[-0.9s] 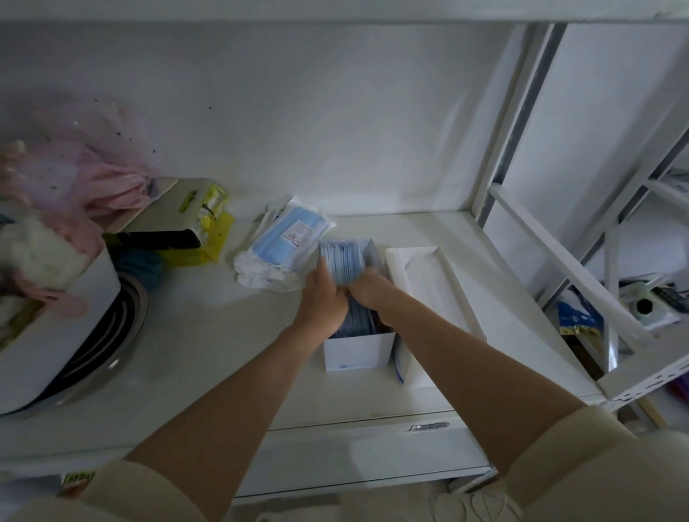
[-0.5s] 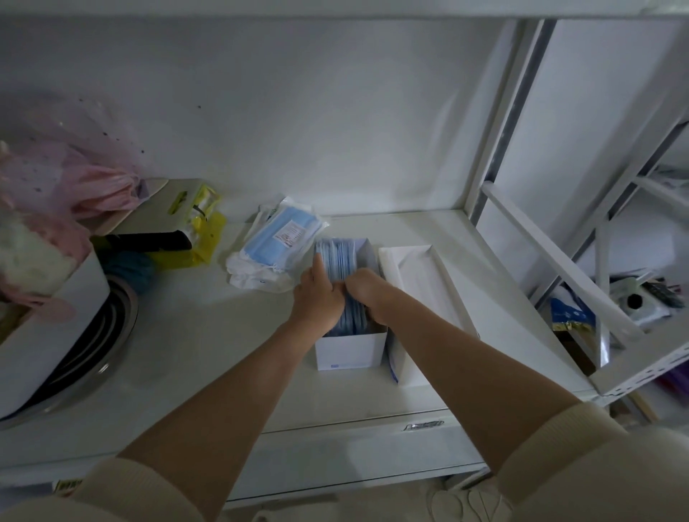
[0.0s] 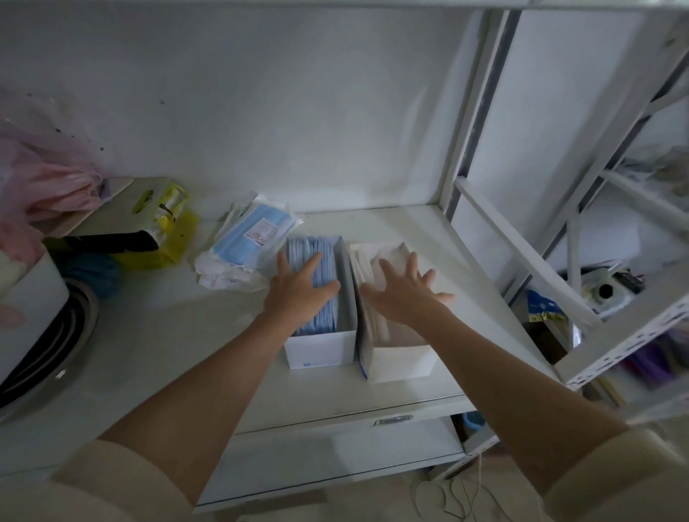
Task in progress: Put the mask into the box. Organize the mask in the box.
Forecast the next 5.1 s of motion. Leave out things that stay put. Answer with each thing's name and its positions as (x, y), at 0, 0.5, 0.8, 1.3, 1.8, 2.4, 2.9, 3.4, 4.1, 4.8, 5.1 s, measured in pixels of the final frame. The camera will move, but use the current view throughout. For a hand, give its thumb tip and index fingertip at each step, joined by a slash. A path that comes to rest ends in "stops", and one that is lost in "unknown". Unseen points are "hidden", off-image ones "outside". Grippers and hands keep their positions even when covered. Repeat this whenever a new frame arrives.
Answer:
plastic mask packet: (254, 235) (254, 235) (254, 235) (254, 235) (252, 233) (258, 235) (251, 232) (236, 279) (243, 294) (200, 298) (230, 294)
plastic mask packet: hidden hidden hidden hidden hidden hidden (230, 292) (202, 363) (218, 369) (218, 369) (174, 370)
left hand: (338, 280)/(320, 250) (333, 288)/(317, 260) (336, 284)/(319, 259) (334, 268)/(321, 242) (247, 262)/(238, 240) (229, 250)/(218, 238) (221, 276)/(216, 276) (212, 283)/(202, 266) (224, 298)/(203, 289) (161, 299)/(167, 305) (189, 291)/(201, 305)
right hand: (362, 283)/(378, 259) (400, 278)/(402, 241) (391, 266)/(400, 233) (356, 244)/(371, 237) (294, 239)/(304, 223) (247, 254)/(270, 247) (245, 251)/(249, 258) (224, 278)/(232, 279) (240, 306)/(249, 302) (191, 314)/(201, 311) (234, 302)/(233, 300)

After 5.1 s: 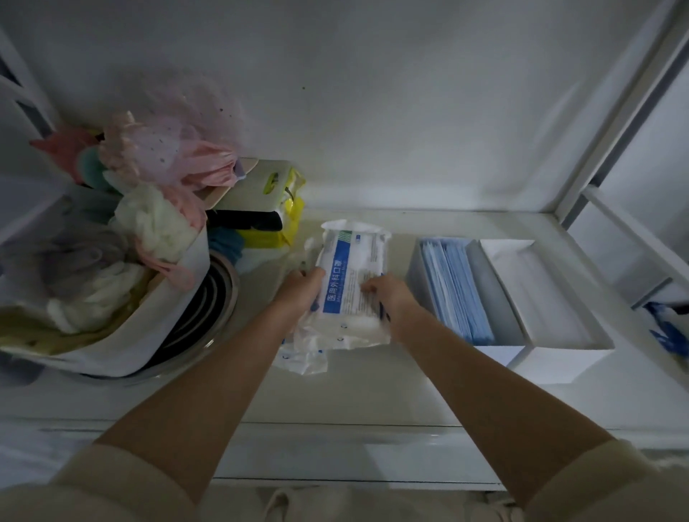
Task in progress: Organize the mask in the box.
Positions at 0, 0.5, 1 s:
plastic mask packet: (350, 282) (389, 297) (401, 304)
plastic mask packet: (303, 350) (342, 319) (355, 306)
left hand: (321, 275)/(327, 289) (340, 303)/(340, 290) (414, 333)/(398, 292)
right hand: (362, 291)/(360, 289) (404, 299)/(410, 269) (438, 314)/(440, 268)

